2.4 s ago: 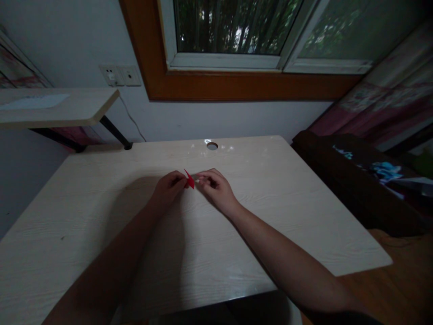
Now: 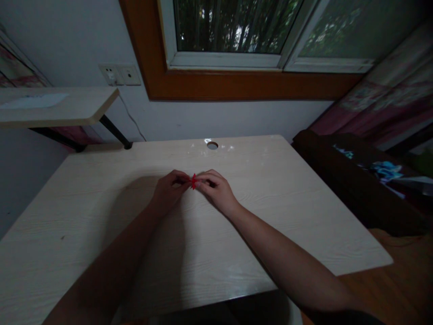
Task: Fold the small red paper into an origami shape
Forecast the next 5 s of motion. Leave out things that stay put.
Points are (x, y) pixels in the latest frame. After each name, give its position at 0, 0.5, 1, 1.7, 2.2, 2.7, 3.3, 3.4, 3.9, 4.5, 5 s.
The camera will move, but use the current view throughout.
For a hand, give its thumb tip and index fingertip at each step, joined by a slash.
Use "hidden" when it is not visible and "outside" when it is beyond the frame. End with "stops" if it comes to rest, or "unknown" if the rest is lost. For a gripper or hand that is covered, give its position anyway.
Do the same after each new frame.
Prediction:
left hand: (191, 184)/(187, 180) (192, 184)/(190, 181) (193, 185)/(191, 181) (190, 180)/(189, 178) (192, 182)/(190, 175) stops

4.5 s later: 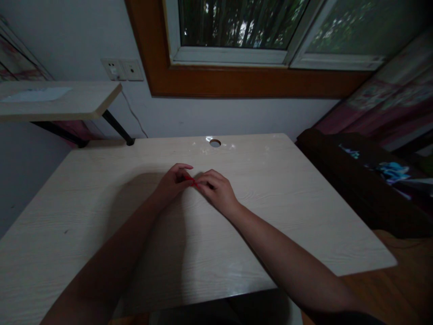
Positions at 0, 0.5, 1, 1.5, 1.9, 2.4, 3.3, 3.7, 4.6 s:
left hand: (195, 182)/(192, 169) (196, 181)/(191, 170) (196, 182)/(192, 172) (196, 182)/(191, 172) (196, 182)/(191, 172) (195, 181)/(189, 171) (199, 181)/(195, 181) (194, 179)/(193, 179) (195, 181)/(195, 182)

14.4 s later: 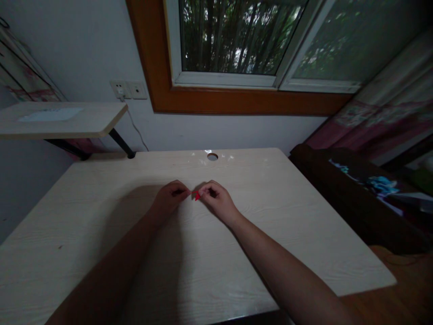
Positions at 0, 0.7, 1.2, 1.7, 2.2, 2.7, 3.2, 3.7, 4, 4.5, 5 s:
small red origami paper: (198, 196) (195, 193) (196, 190) (195, 191) stops
left hand: (189, 192)/(187, 195) (182, 184)/(186, 188) (197, 202)/(196, 197) (193, 195)/(193, 196) (192, 194)/(191, 196) (193, 195)/(192, 196) (192, 195)/(189, 197) (191, 194)/(188, 195) (191, 194)/(188, 195) (193, 196)/(191, 197) (193, 198)/(191, 198)

